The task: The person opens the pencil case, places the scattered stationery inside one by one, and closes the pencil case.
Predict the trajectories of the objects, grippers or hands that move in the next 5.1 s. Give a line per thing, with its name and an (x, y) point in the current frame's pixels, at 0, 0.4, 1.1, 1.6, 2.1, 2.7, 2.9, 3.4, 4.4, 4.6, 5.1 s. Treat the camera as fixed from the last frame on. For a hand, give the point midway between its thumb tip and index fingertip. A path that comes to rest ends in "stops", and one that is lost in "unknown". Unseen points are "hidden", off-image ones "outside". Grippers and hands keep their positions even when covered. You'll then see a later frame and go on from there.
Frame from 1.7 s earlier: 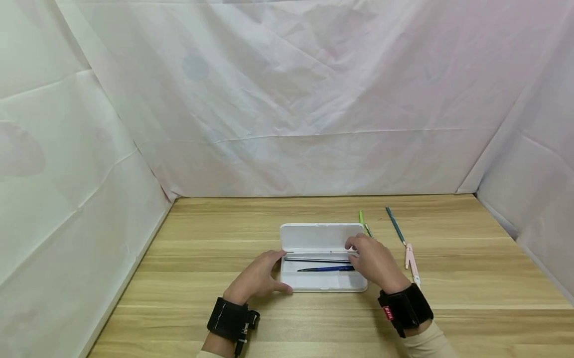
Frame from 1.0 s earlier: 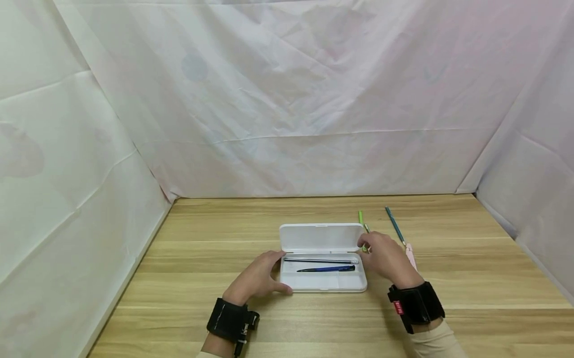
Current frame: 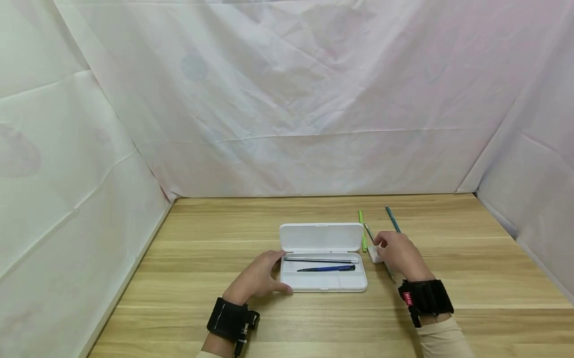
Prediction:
right hand: (378, 250) (382, 250) (383, 253) (384, 254) stops

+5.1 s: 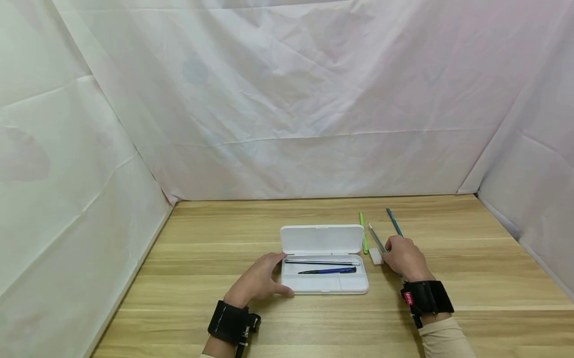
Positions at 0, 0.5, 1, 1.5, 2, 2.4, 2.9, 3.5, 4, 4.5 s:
teal pencil with white eraser tip: (386, 251) (386, 245) (387, 241) (386, 236) (386, 233) (385, 232) (384, 229) (382, 227) (379, 226) (372, 227)
right hand: (388, 259) (388, 252) (390, 246) (388, 239) (388, 236) (388, 234) (388, 232) (385, 230) (381, 229) (376, 230)

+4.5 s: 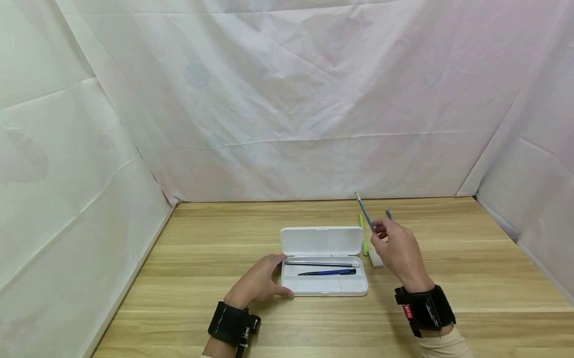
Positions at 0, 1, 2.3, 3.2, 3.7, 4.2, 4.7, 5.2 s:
teal pencil with white eraser tip: (371, 229) (363, 230) (352, 234) (345, 237) (338, 241) (333, 247) (331, 249) (328, 254)
right hand: (375, 231) (366, 234) (356, 240) (349, 244) (343, 248) (337, 253) (335, 255) (333, 259)

